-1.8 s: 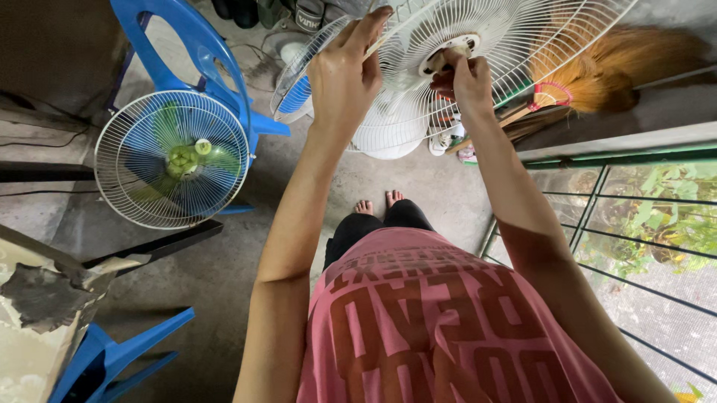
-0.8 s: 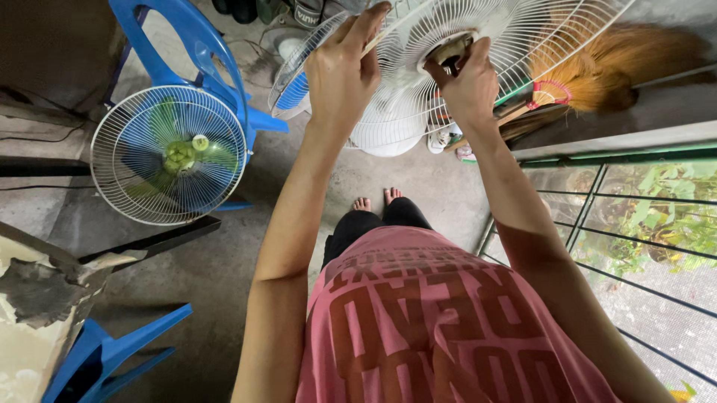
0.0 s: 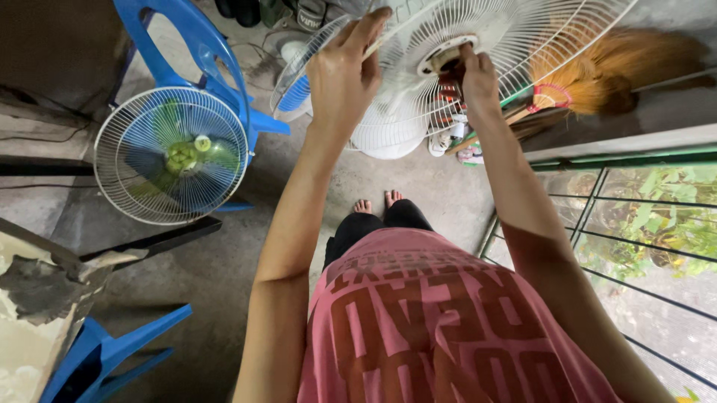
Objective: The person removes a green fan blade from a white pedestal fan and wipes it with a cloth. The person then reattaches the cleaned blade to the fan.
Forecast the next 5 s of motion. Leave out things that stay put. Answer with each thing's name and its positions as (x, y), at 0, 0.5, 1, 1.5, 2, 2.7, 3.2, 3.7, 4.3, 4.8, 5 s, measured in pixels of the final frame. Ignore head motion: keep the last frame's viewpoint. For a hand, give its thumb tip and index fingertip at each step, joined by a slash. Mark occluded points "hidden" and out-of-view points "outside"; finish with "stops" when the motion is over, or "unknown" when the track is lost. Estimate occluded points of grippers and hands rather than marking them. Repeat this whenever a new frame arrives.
green translucent fan blade: (180, 157) (180, 157) (180, 157) (180, 157) (180, 157) (180, 157) (180, 157) (215, 194) (191, 224) outside outside
dark gray-brown cloth: (43, 289) (43, 289) (43, 289) (43, 289) (43, 289) (43, 289) (43, 289) (43, 289) (43, 289) (43, 289) (78, 374)
left hand: (366, 41)/(380, 11) (367, 36)/(377, 12) (376, 31)/outside (362, 62)/(336, 28) (239, 228)/(228, 221) (119, 328)/(107, 314) (142, 310)/(137, 300) (170, 301)/(168, 293) (98, 304)/(78, 295) outside outside
right hand: (466, 45)/(455, 57) (475, 48)/(466, 57) (552, 46)/(549, 44) (437, 76)/(433, 76) (277, 198)/(291, 208) (180, 253)/(181, 246) (198, 219)/(203, 205) (205, 207)/(210, 197) (185, 267)/(178, 266) (129, 310)/(111, 300) (143, 303)/(141, 288)

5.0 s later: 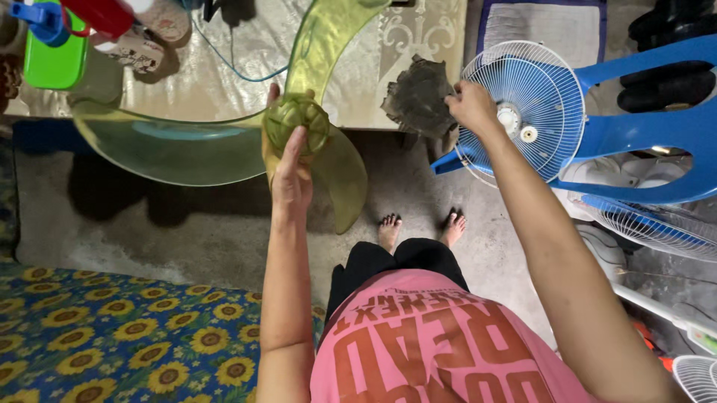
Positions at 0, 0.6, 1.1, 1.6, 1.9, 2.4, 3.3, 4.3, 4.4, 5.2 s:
green translucent fan blade: (296, 124) (438, 88) (633, 173) (692, 239) (711, 251) outside outside outside outside (716, 273)
dark gray-brown cloth: (421, 97) (652, 143) outside outside outside outside outside outside outside outside
left hand: (304, 131)/(273, 87) (453, 108)/(452, 54) outside outside outside outside outside outside outside outside
right hand: (444, 98)/(454, 86) outside/(706, 126) outside outside outside outside outside outside outside outside

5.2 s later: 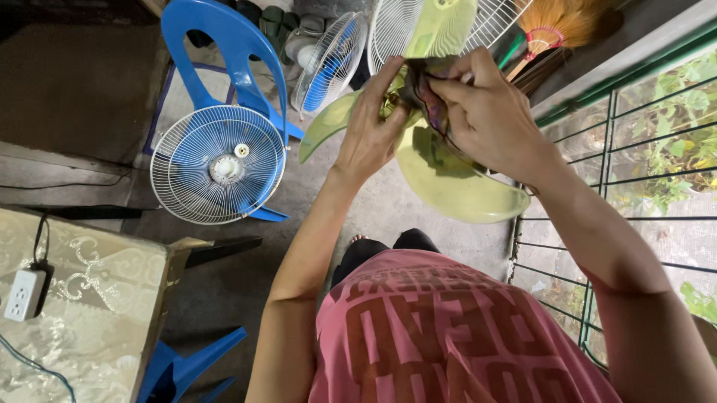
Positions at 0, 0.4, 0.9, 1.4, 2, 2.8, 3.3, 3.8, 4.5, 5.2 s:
green translucent fan blade: (406, 101) (412, 108) (381, 85) (388, 96) (374, 97) (408, 97) (394, 88) (381, 95) (402, 104) (376, 77)
dark gray-brown cloth: (437, 101) (446, 108) (454, 63) (432, 39) (521, 44) (480, 48) (429, 50) (439, 31) outside (435, 111)
left hand: (406, 111)/(397, 112) (408, 126)/(410, 126) (389, 95)/(375, 64) (393, 105)/(385, 70) (369, 104)/(367, 74) (394, 101)/(423, 70) (391, 94)/(384, 66) (375, 94)/(388, 77) (394, 110)/(393, 83) (365, 85)/(362, 63)
right hand: (454, 96)/(432, 84) (439, 84)/(425, 76) (464, 91)/(458, 60) (449, 65)/(437, 47) (540, 15)/outside (499, 22)/(496, 26) (424, 87)/(423, 63) (422, 91)/(421, 50) (473, 2)/outside (438, 84)/(440, 67)

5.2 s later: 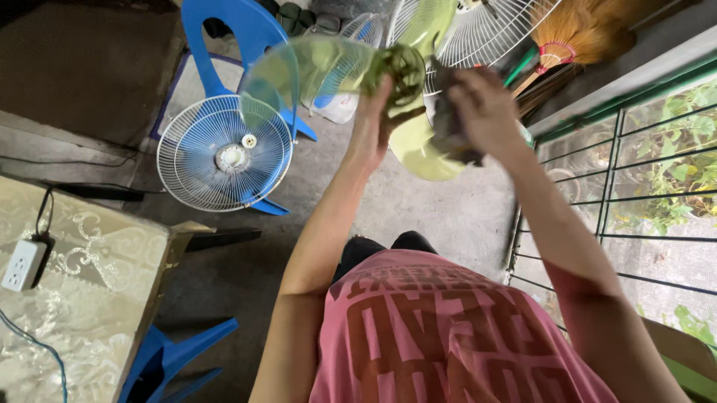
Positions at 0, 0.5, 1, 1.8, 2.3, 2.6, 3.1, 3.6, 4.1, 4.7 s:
green translucent fan blade: (397, 75) (418, 68) (433, 85) (437, 95) (436, 99) (441, 99) (444, 103) (449, 101) (440, 87) (424, 69)
dark gray-brown cloth: (453, 114) (474, 58) (459, 85) (472, 110) (473, 76) (469, 87) (497, 98) (476, 93) (477, 95) (483, 132)
left hand: (386, 81)/(384, 61) (399, 69)/(421, 53) (427, 83)/(420, 55) (436, 93)/(421, 66) (438, 89)/(442, 74) (442, 93)/(443, 75) (441, 90)/(447, 81) (451, 100)/(443, 70) (440, 90)/(433, 54) (422, 81)/(413, 53)
right hand: (458, 87)/(461, 71) (481, 87)/(473, 56) (473, 108)/(460, 88) (475, 132)/(470, 105) (486, 95)/(467, 80) (490, 96)/(468, 85) (522, 116)/(490, 98) (495, 99)/(477, 91) (491, 112)/(480, 90) (496, 137)/(476, 108)

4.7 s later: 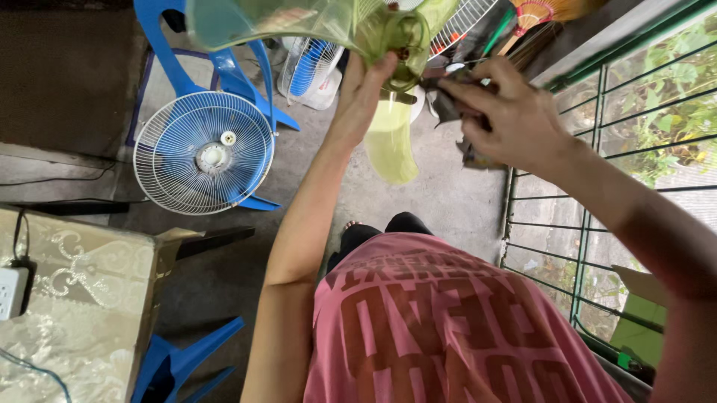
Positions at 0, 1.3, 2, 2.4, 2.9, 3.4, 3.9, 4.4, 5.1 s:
green translucent fan blade: (394, 47) (388, 40) (392, 44) (391, 49) (387, 45) (436, 69) (427, 97) (435, 72) (431, 65)
dark gray-brown cloth: (462, 110) (435, 92) (420, 123) (428, 125) (447, 110) (515, 118) (517, 81) (461, 101) (457, 115)
left hand: (394, 61)/(382, 31) (404, 68)/(396, 45) (392, 58)/(386, 12) (395, 57)/(387, 15) (377, 48)/(382, 27) (353, 107)/(348, 72) (425, 102)/(428, 63) (437, 67)/(444, 40) (436, 77)/(434, 53)
right hand: (475, 113)/(452, 84) (450, 107)/(436, 76) (413, 118)/(408, 87) (419, 121)/(412, 86) (432, 98)/(437, 67) (470, 115)/(469, 94) (499, 91)/(491, 51) (462, 121)/(456, 97) (456, 127)/(451, 100)

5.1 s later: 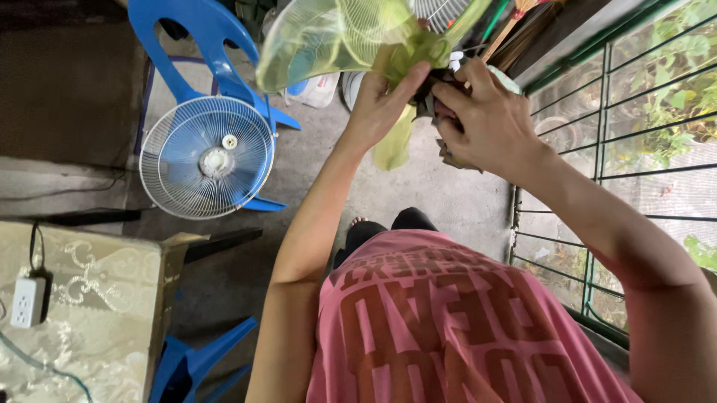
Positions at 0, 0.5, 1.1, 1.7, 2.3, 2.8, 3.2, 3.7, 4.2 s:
green translucent fan blade: (417, 59) (417, 57) (390, 61) (406, 78) (404, 88) (395, 85) (392, 70) (395, 87) (396, 84)
dark gray-brown cloth: (446, 107) (427, 102) (501, 76) (461, 5) (493, 1) (502, 3) (448, 33) (516, 12) (526, 13)
left hand: (422, 71)/(419, 47) (418, 74)/(415, 49) (368, 50)/(384, 24) (416, 92)/(409, 55) (414, 106)/(411, 60) (389, 80)/(395, 47) (386, 48)/(397, 31) (392, 72)/(401, 52) (393, 75)/(402, 52)
right hand: (446, 121)/(439, 93) (423, 125)/(419, 101) (489, 60)/(503, 18) (452, 41)/(444, 24) outside outside (471, 9)/(465, 1) outside outside

